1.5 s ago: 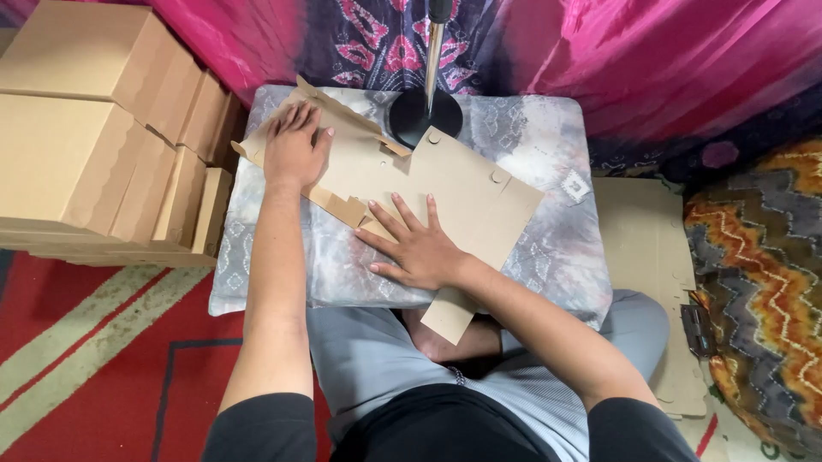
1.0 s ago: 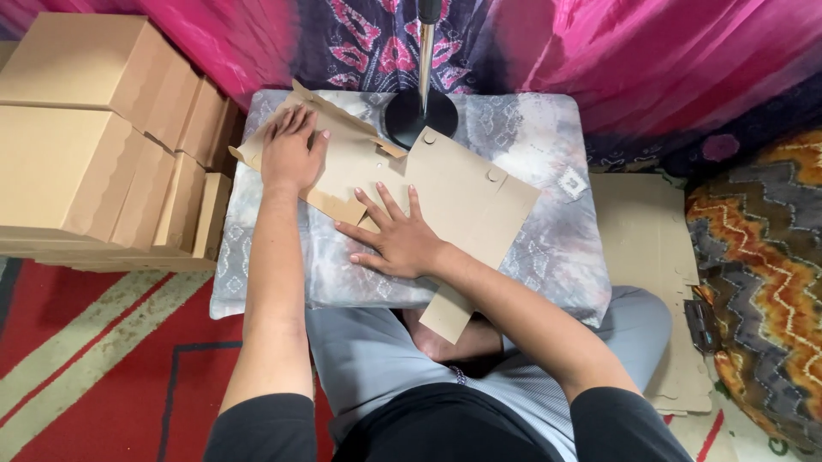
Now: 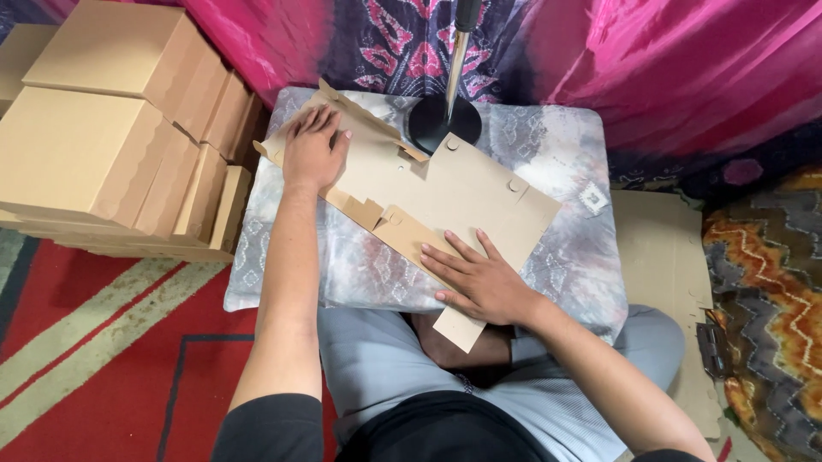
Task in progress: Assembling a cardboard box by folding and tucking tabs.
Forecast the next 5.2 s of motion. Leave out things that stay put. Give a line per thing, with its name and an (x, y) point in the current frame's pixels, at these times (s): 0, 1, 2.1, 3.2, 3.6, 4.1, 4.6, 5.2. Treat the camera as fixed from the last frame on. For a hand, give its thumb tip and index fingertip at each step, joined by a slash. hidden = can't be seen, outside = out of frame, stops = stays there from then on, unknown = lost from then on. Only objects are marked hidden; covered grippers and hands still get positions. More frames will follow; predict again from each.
left hand: (349, 132)/(339, 115) (349, 131)/(338, 113) (347, 130)/(338, 112) (346, 129)/(337, 113) (347, 130)/(339, 115) (367, 155)/(353, 128) (355, 151)/(350, 135) (425, 217)/(393, 177)
right hand: (437, 295)/(418, 258) (416, 283)/(393, 250) (391, 266)/(369, 239) (414, 287)/(394, 246) (443, 299)/(419, 262) (427, 241)/(412, 204) (414, 205)/(397, 184) (416, 202)/(400, 182)

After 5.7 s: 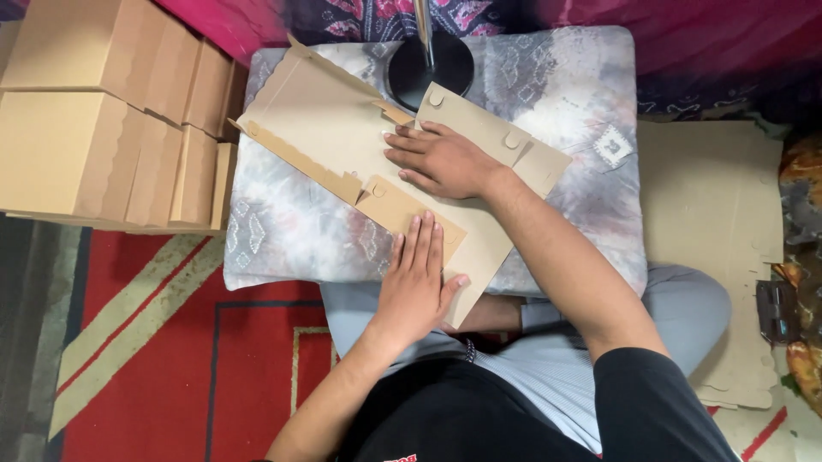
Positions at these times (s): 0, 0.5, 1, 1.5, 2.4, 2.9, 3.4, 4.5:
brown die-cut cardboard box blank: (402, 157) (402, 157) (392, 160) (390, 160) (385, 158) (384, 153) stops
left hand: (465, 277)/(438, 226) (432, 313)/(447, 260) (460, 271)/(445, 234) (484, 285)/(455, 227) (447, 259)/(420, 211) (462, 261)/(455, 216) (473, 283)/(457, 222) (453, 270)/(450, 216)

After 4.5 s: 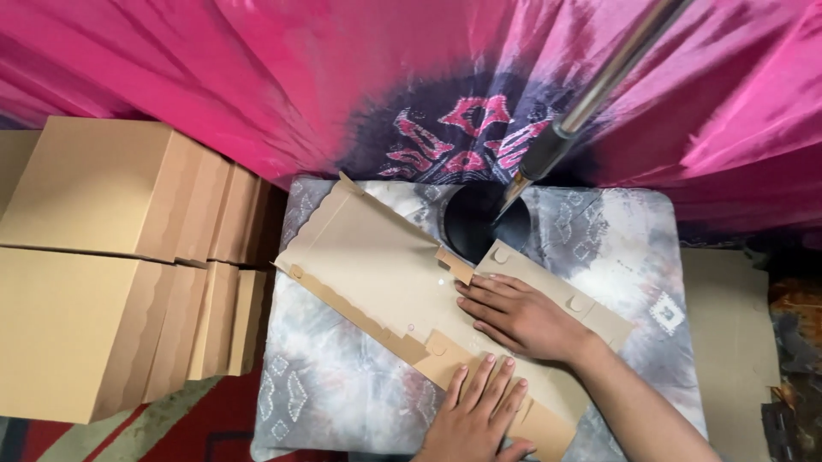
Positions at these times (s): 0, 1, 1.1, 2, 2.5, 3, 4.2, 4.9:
brown die-cut cardboard box blank: (450, 302) (454, 317) (456, 312) (459, 311) (459, 315) stops
left hand: (535, 443)/(525, 379) (541, 450)/(533, 389) (541, 444)/(533, 383) (500, 395)/(518, 350) (403, 317)/(401, 260) (392, 296)/(385, 249) (383, 280)/(362, 238) (383, 280)/(361, 239)
right hand: (477, 328)/(458, 301) (482, 332)/(465, 313) (490, 336)/(471, 315) (538, 414)/(536, 366) (493, 395)/(491, 344) (448, 404)/(428, 357) outside/(512, 427) (470, 437)/(449, 388)

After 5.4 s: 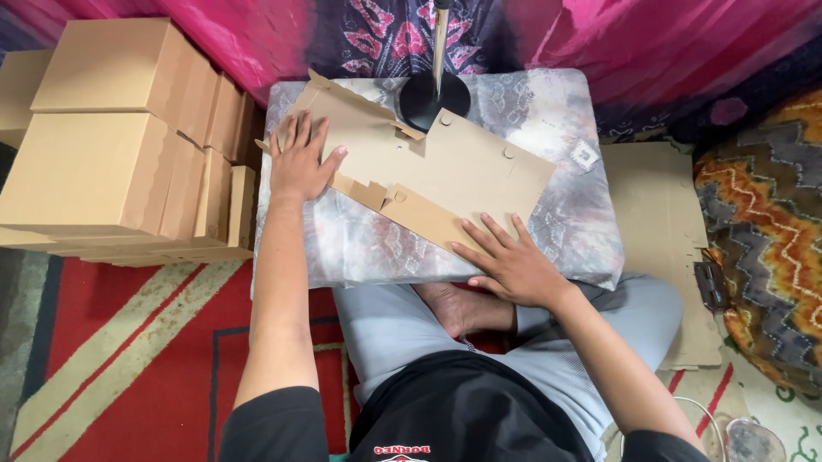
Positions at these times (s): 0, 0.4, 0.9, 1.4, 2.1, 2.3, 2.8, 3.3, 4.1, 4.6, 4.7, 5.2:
left hand: (344, 147)/(327, 121) (344, 146)/(327, 121) (344, 148)/(327, 121) (344, 146)/(327, 120) (345, 146)/(328, 120) (345, 145)/(329, 119) (346, 145)/(327, 119) (343, 144)/(326, 119) (342, 145)/(326, 119) (334, 143)/(321, 124) (331, 142)/(320, 125) (398, 213)/(378, 188)
right hand: (467, 285)/(450, 247) (486, 296)/(484, 255) (474, 226)/(489, 225) (475, 215)/(487, 210) (489, 190)/(497, 196) (495, 180)/(506, 183) (521, 170)/(530, 154) (530, 165)/(534, 151) (500, 185)/(514, 179) (507, 197)/(507, 199) (506, 202)/(507, 198) (515, 184)/(517, 182)

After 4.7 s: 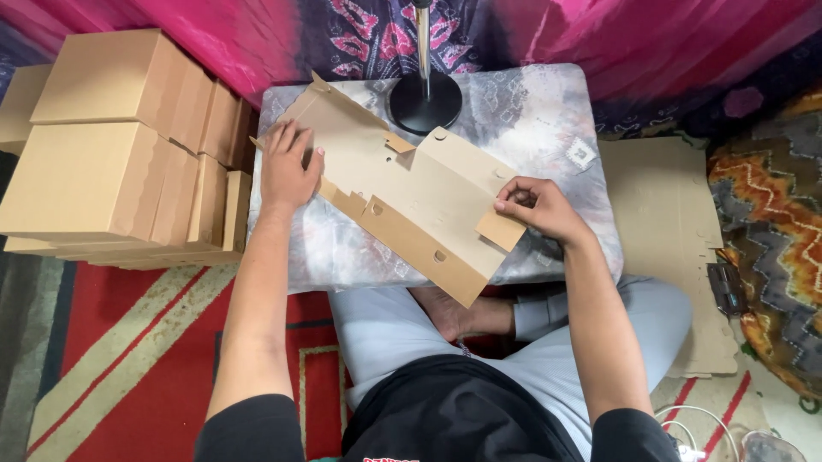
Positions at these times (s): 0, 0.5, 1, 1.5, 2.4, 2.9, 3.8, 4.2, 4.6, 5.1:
brown die-cut cardboard box blank: (397, 184) (404, 180) (406, 188) (400, 188) (382, 152) (363, 151) (362, 167) (352, 162) (343, 143) (362, 139)
left hand: (321, 148)/(311, 131) (382, 220)/(364, 194) (445, 295)/(412, 267) (430, 287)/(395, 260) (379, 265)/(361, 241) (343, 248)/(340, 245) (280, 199)/(303, 187) (278, 147)/(278, 140) (260, 115)/(248, 96) (314, 170)/(284, 151)
right hand: (497, 206)/(498, 201) (506, 187)/(509, 185) (510, 200)/(510, 193) (494, 227)/(488, 208) (450, 217)/(461, 214) (427, 200)/(433, 194) (444, 216)/(456, 221) (442, 222)/(459, 228) (445, 217)/(451, 217) (443, 216)/(438, 179)

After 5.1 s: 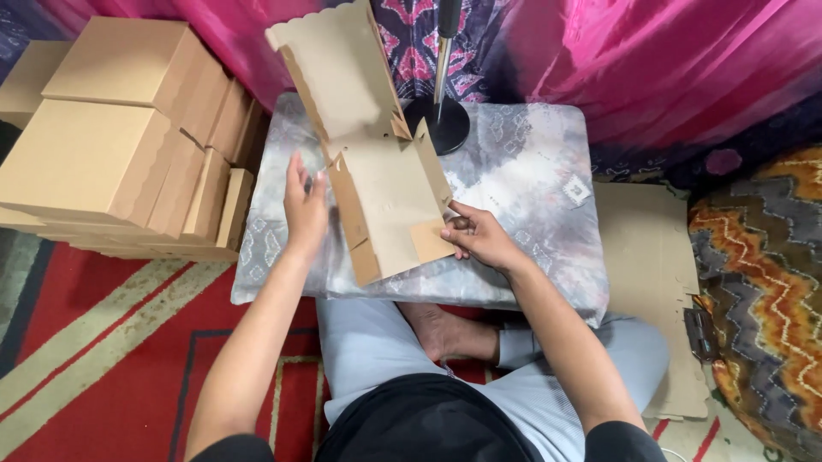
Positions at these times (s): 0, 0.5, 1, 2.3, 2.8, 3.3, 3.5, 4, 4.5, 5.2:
brown die-cut cardboard box blank: (372, 151) (372, 151) (366, 142) (355, 139) (359, 138) (365, 136) stops
left hand: (321, 176)/(294, 154) (356, 268)/(341, 250) (339, 232)/(341, 247) (315, 223)/(317, 254) (324, 226)/(331, 233) (337, 198)/(348, 229) (336, 199)/(344, 227) (337, 198)/(345, 226) (342, 198)/(350, 232) (341, 198)/(350, 232)
right hand: (442, 234)/(440, 199) (443, 229)/(443, 196) (426, 216)/(424, 193) (404, 220)/(406, 220) (408, 215)/(418, 224) (427, 183)/(438, 201) (428, 185)/(438, 205) (427, 186)/(431, 205) (430, 179)/(426, 190) (429, 182)/(439, 199)

